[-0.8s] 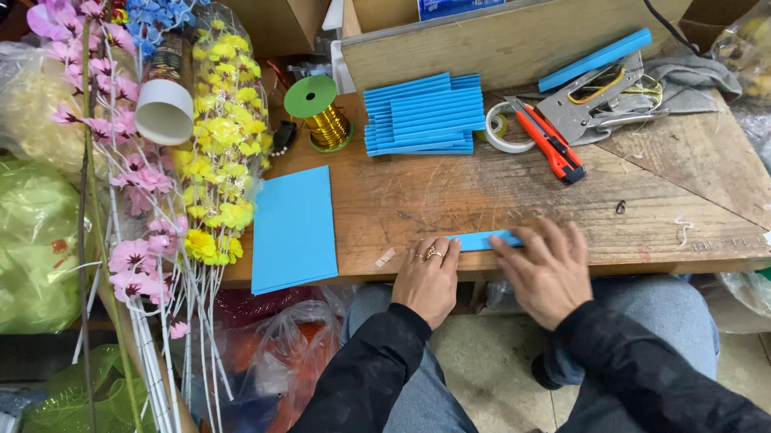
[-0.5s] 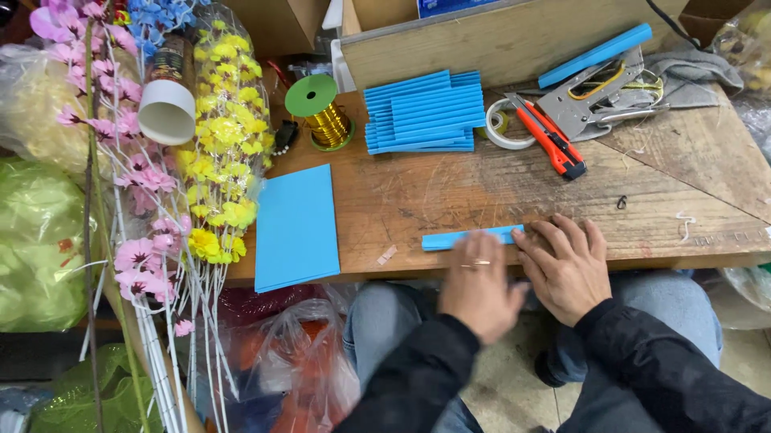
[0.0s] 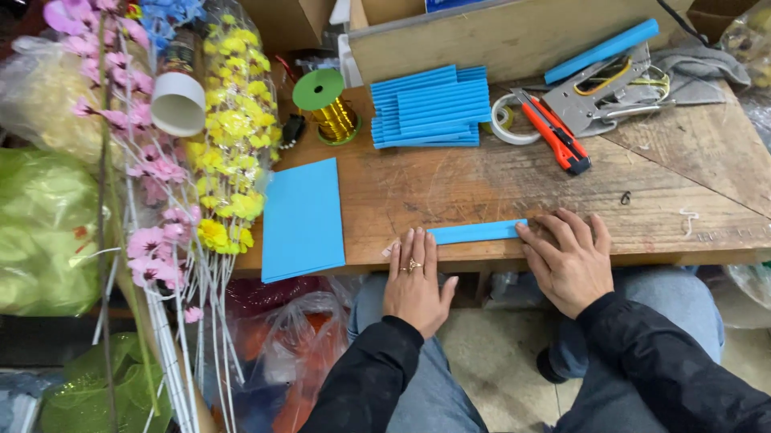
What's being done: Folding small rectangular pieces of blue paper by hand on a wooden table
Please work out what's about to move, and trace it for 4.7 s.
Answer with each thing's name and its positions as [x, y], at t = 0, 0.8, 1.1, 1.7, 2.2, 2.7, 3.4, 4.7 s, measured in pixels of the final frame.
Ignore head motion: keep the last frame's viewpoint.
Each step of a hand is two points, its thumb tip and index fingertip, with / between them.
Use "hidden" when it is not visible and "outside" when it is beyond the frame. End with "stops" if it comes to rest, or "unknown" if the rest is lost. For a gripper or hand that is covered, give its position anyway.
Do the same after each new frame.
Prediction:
folded blue paper strip: [477, 232] [434, 278] [480, 267] [483, 231] [475, 231] stops
left hand: [455, 281]/[430, 234] [437, 271]/[438, 275] [488, 272]/[465, 265] [452, 245]/[463, 226] [449, 244]/[464, 227] [455, 232]/[459, 224] [456, 232]/[458, 227] [536, 265]/[507, 215]
right hand: [525, 248]/[517, 228] [513, 281]/[503, 262] [507, 281]/[505, 225] [504, 236]/[498, 228] [490, 236]/[487, 228] [489, 221]/[491, 212] [488, 222]/[490, 216] [525, 251]/[517, 212]

